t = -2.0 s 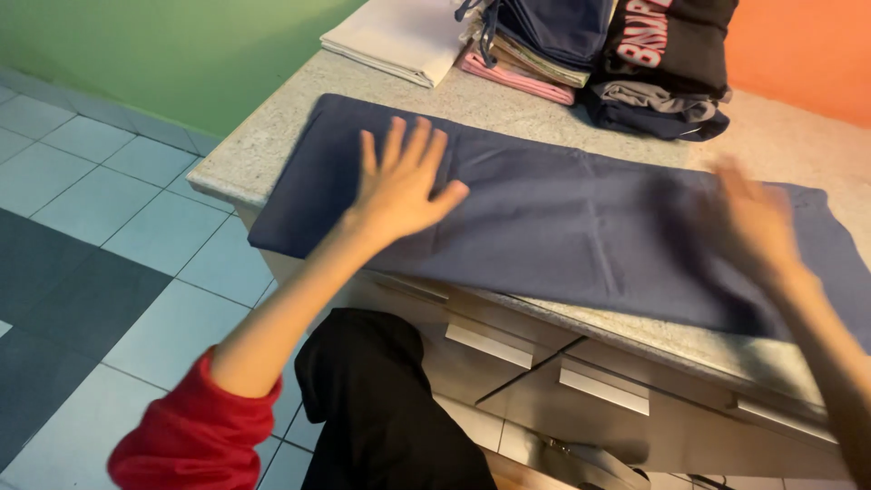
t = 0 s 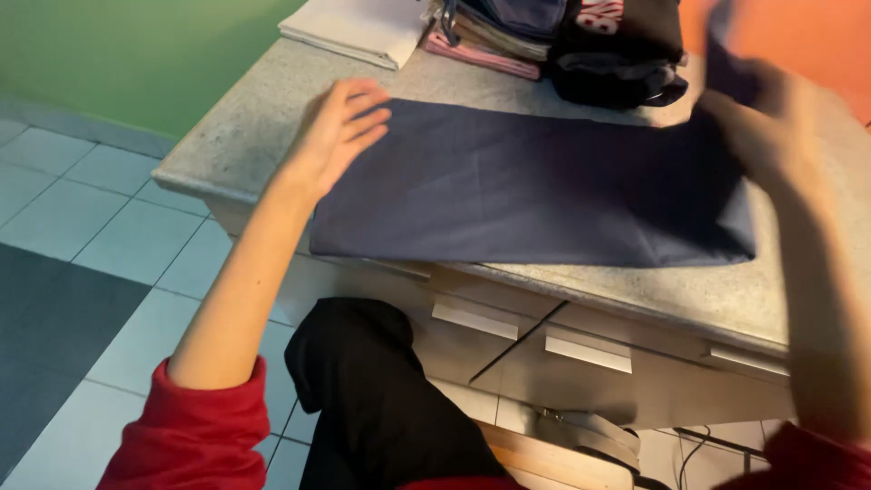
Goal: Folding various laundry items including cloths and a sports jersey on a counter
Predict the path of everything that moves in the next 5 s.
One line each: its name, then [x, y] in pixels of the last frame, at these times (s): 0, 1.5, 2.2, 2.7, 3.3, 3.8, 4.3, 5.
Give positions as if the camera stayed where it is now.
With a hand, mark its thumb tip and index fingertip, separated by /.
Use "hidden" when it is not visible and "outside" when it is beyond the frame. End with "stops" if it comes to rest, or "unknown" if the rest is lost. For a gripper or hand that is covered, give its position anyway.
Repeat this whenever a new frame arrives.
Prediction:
navy blue cloth: [599, 191] [533, 165] [523, 168] [537, 173] [457, 175] [628, 212] [580, 77] outside
white pillowcase: [359, 24] [359, 24] [359, 24] [359, 24] [359, 24] [359, 24] [359, 24] outside
left hand: [356, 80]/[380, 85] [409, 168]/[410, 150] [414, 171]/[416, 149] [412, 169]/[416, 147] [379, 145]/[380, 127] [362, 126]/[353, 104] [368, 138]/[360, 115] [365, 131]/[359, 107]
right hand: [700, 97]/[720, 76] [451, 158]/[439, 129] [590, 189]/[589, 159] [675, 128]/[689, 120] [479, 284]/[450, 231] [677, 257]/[643, 223] unknown

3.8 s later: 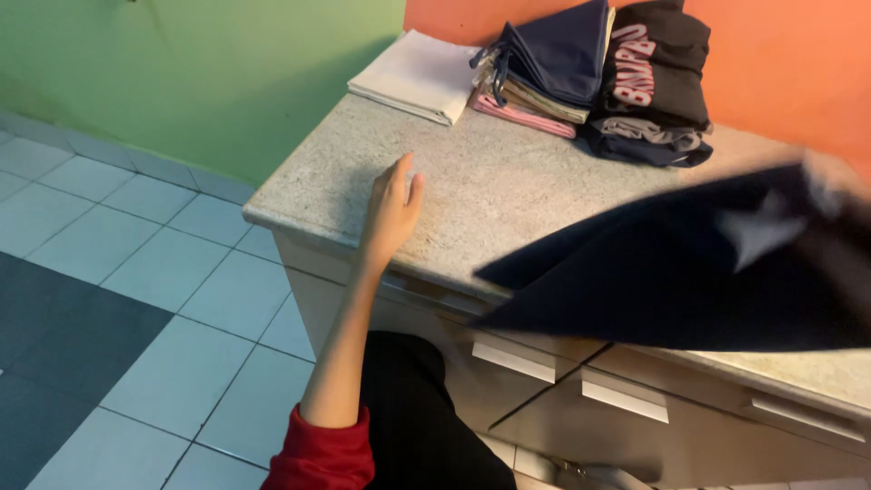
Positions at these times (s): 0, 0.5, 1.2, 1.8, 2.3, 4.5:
navy blue cloth: [694, 265] [633, 146] [587, 54] stops
white pillowcase: [419, 75] [419, 75] [421, 67] [441, 174] [478, 202] [597, 229]
left hand: [422, 177]/[414, 157] [425, 186]/[418, 166] [422, 180]/[418, 160] [366, 198]/[353, 185] [420, 242]/[413, 256] [418, 179]/[396, 145]

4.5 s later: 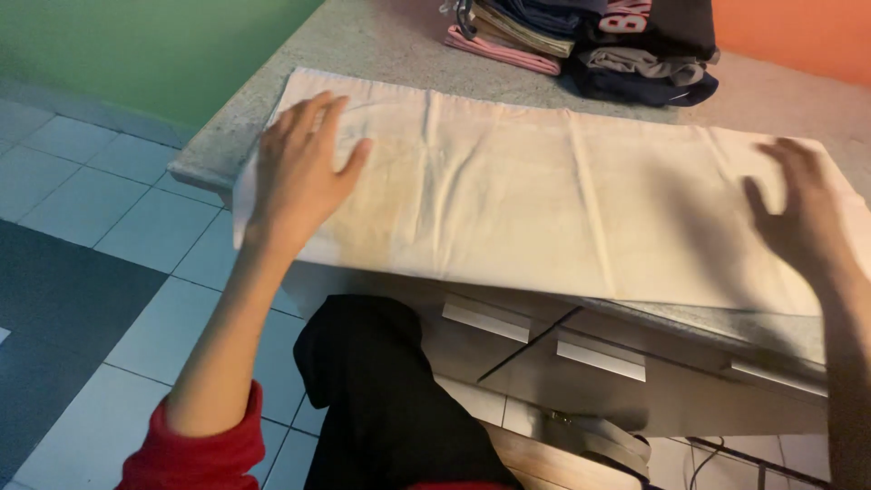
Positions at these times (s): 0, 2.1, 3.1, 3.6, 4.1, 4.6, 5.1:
white pillowcase: [544, 201] [558, 166] [539, 183] [511, 214] [538, 294] [541, 277] [534, 263]
left hand: [357, 144]/[333, 104] [219, 17]/outside [269, 59]/[274, 55] [40, 246]/[35, 229] [166, 330]/[177, 302] [314, 158]/[310, 129] [349, 163]/[315, 128]
right hand: [758, 190]/[764, 155] [851, 120]/[864, 104] [782, 153]/[806, 130] [769, 155]/[766, 161] outside/[858, 244] [805, 263]/[808, 232] [474, 155]/[481, 122]

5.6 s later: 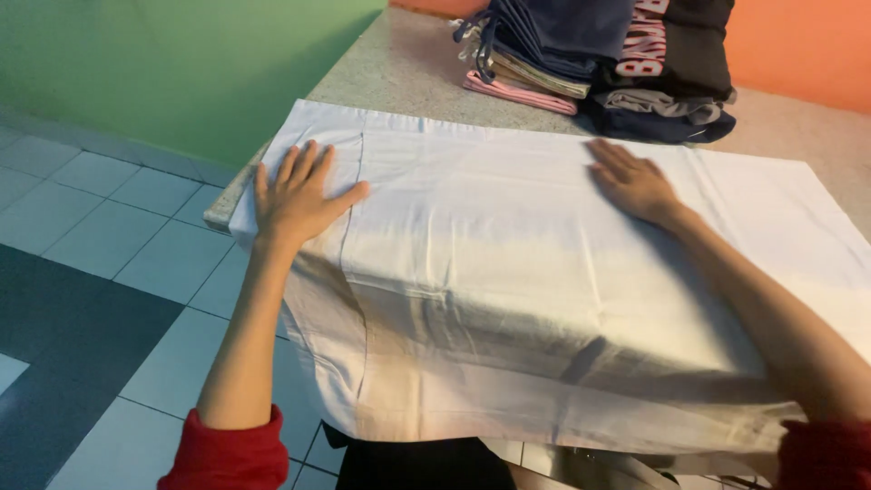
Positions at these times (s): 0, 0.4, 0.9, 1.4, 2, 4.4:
white pillowcase: [558, 272] [553, 271] [556, 271] [550, 251] [559, 264] [550, 198]
left hand: [368, 186]/[330, 152] [514, 163]/[478, 121] [554, 217]/[550, 185] [378, 149]/[374, 124] [375, 150]/[371, 128] [313, 70]/[318, 86]
right hand: [592, 167]/[588, 144] [707, 174]/[714, 154] [707, 175]/[713, 155] [698, 151]/[738, 143] [502, 288]/[480, 243] [848, 156]/[825, 164]

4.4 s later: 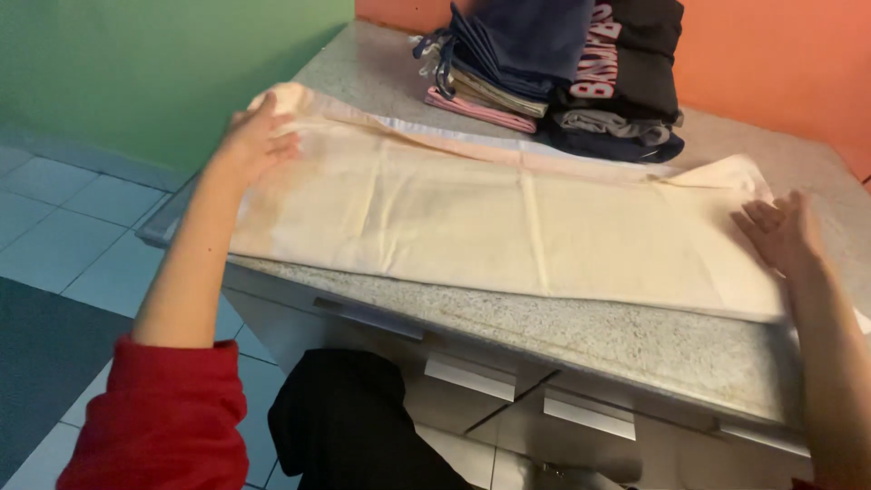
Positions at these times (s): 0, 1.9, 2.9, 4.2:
white pillowcase: [517, 225] [541, 260] [540, 249] [544, 251]
left hand: [273, 92]/[281, 108] [299, 214]/[267, 180] [335, 184]/[337, 159] [338, 156]/[334, 125]
right hand: [795, 189]/[774, 195] [816, 236]/[813, 224] [490, 184]/[483, 161] unknown

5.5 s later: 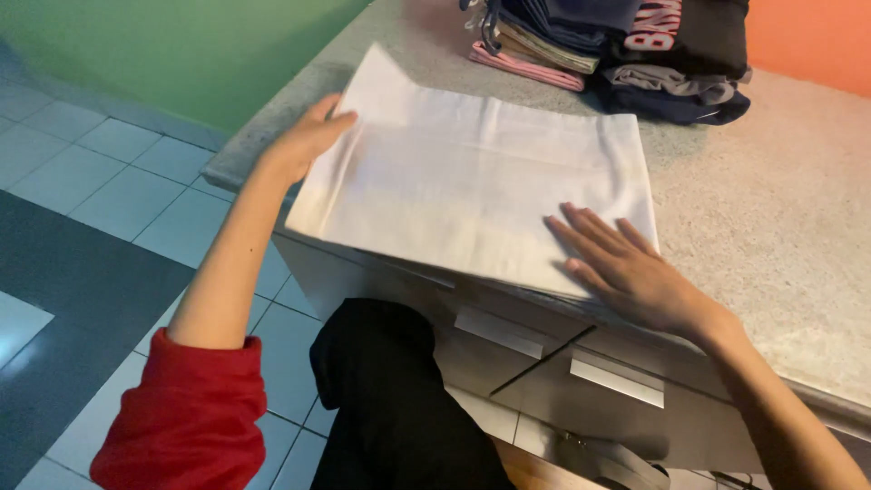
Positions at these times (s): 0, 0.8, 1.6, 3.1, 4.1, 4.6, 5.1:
white pillowcase: [483, 184] [508, 186] [521, 182] [457, 171] [442, 173] [517, 241] outside
left hand: [356, 108]/[342, 93] [378, 129]/[381, 94] [412, 160]/[407, 124] [395, 148]/[400, 132] [355, 90]/[373, 86] [328, 95]/[353, 91] [343, 108]/[356, 98]
right hand: [577, 266]/[555, 211] [557, 172]/[547, 151] [487, 185]/[485, 146] [391, 250]/[377, 197] [466, 260]/[425, 220] [665, 237]/[635, 201] outside

